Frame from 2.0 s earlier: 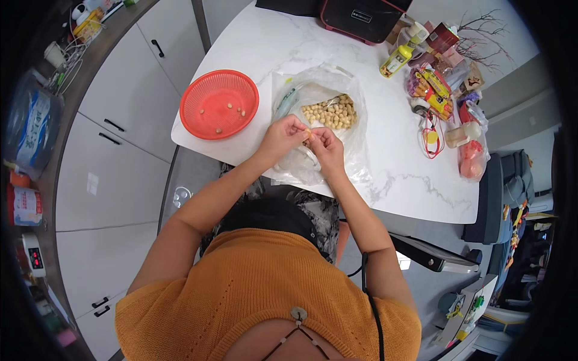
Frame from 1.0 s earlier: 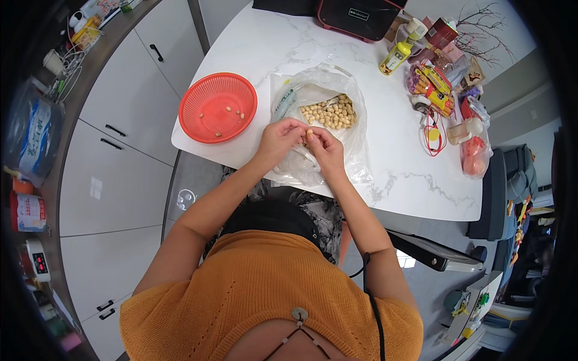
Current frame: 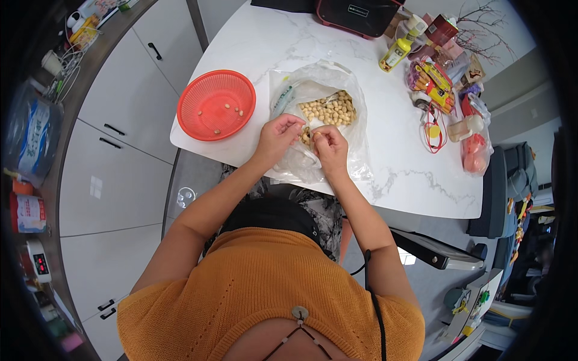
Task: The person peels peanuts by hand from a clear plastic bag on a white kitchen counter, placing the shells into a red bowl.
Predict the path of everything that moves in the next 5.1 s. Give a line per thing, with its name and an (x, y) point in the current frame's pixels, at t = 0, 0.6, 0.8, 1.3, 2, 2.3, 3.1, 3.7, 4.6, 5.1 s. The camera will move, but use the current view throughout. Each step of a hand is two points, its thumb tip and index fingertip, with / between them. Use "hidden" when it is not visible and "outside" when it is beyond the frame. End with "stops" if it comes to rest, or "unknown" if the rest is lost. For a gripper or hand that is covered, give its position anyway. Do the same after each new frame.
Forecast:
pale peanut: (317, 134) (316, 128) (316, 127) (316, 131) (315, 127) (315, 129) (309, 131) stops

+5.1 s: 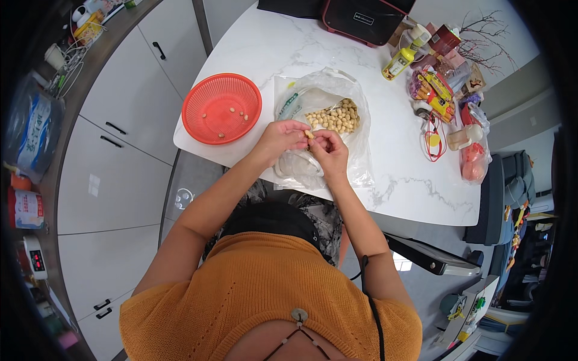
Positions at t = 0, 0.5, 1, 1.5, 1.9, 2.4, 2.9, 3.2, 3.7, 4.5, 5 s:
pale peanut: (309, 134) (307, 135) (305, 137) (304, 139) (289, 130) (291, 130) (294, 130) (296, 130) stops
left hand: (302, 134)/(308, 129) (300, 131)/(308, 129) (301, 130)/(306, 127) (304, 132)/(307, 127) (291, 121)/(297, 116) (296, 128)/(301, 124) (297, 117)/(303, 125) (294, 111)/(306, 120) (301, 126)/(306, 120) (299, 122)/(306, 114) (307, 133)/(317, 124)
right hand: (309, 142)/(313, 135) (310, 142)/(313, 137) (308, 143)/(312, 137) (307, 143)/(311, 137) (313, 140)/(320, 132) (318, 137)/(321, 133) (318, 137)/(319, 134) (318, 137)/(318, 135) (323, 135)/(322, 132) stops

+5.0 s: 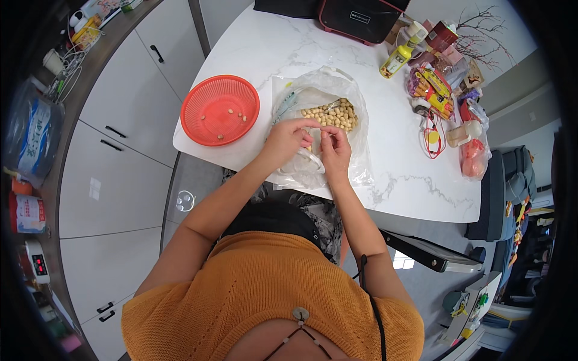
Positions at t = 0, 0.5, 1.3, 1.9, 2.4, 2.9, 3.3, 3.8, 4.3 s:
left hand: (305, 132)/(315, 124) (300, 129)/(306, 116) (297, 119)/(305, 124) (297, 125)/(307, 126) (297, 122)/(306, 124) (305, 126)/(312, 125) (310, 128)/(315, 126) (312, 129)/(314, 123) (304, 122)/(313, 124)

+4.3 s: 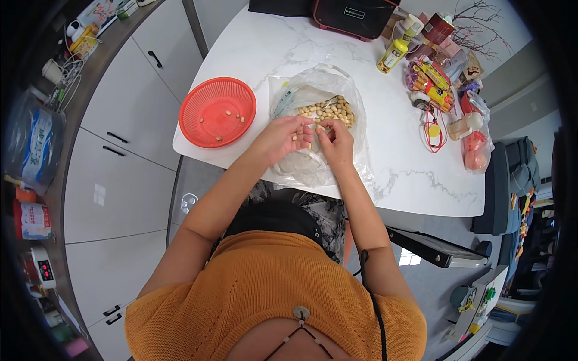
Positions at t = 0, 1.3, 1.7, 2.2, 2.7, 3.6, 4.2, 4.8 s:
pale peanut: (294, 137) hidden hidden hidden hidden (241, 121) stops
left hand: (301, 121)/(311, 122) (307, 131)/(317, 123) (280, 108)/(287, 103) (245, 104)/(248, 97) (239, 103)/(244, 90) (304, 128)/(307, 120) (299, 132)/(303, 125) (304, 133)/(308, 124)

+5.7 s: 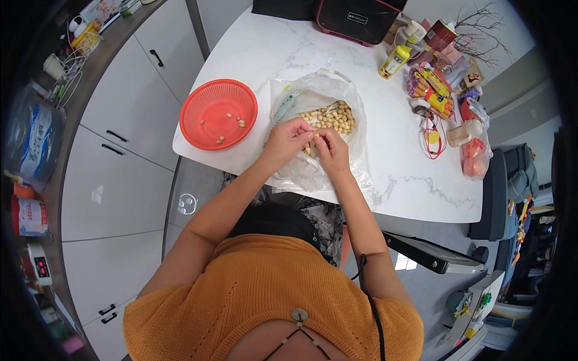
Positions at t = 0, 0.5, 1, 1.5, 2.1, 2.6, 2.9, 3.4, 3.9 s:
pale peanut: (315, 134) (313, 134) (314, 133) (312, 132) (310, 133) (307, 129) (304, 129) (299, 129) (295, 128)
left hand: (311, 134)/(312, 133) (311, 135)/(311, 135) (309, 133)/(311, 132) (308, 135)/(313, 131) (308, 136)/(310, 133) (304, 133)/(306, 130) (302, 131)/(306, 128) (301, 130)/(307, 127) (294, 113)/(305, 117)
right hand: (315, 138)/(317, 135) (315, 138)/(312, 140) (318, 135)/(314, 143) (315, 135)/(312, 142) (315, 134)/(313, 144) (312, 126)/(310, 139) (309, 122)/(313, 134) (323, 132)/(321, 139) (323, 132)/(319, 138)

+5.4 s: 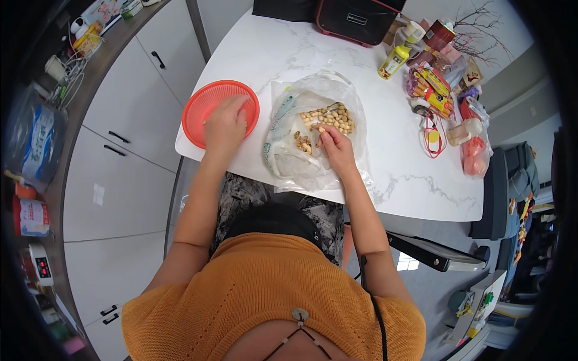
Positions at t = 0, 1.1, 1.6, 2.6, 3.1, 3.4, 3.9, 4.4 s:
pale peanut: (322, 130) (316, 135) (315, 136) (313, 137) (311, 135) (313, 133) (312, 140) (309, 145)
left hand: (240, 110)/(244, 98) (311, 140)/(310, 134) (310, 140)/(308, 136) (309, 141)/(306, 137) (308, 140)/(306, 135) (308, 138)/(307, 132) (307, 145)/(306, 139) (305, 149)/(304, 144)
right hand: (321, 135)/(316, 130) (319, 139)/(317, 127) (316, 140)/(316, 131) (314, 139)/(314, 140) (314, 137)/(314, 139) (315, 135)/(314, 136) (313, 143)/(312, 143) (312, 146)/(312, 148)

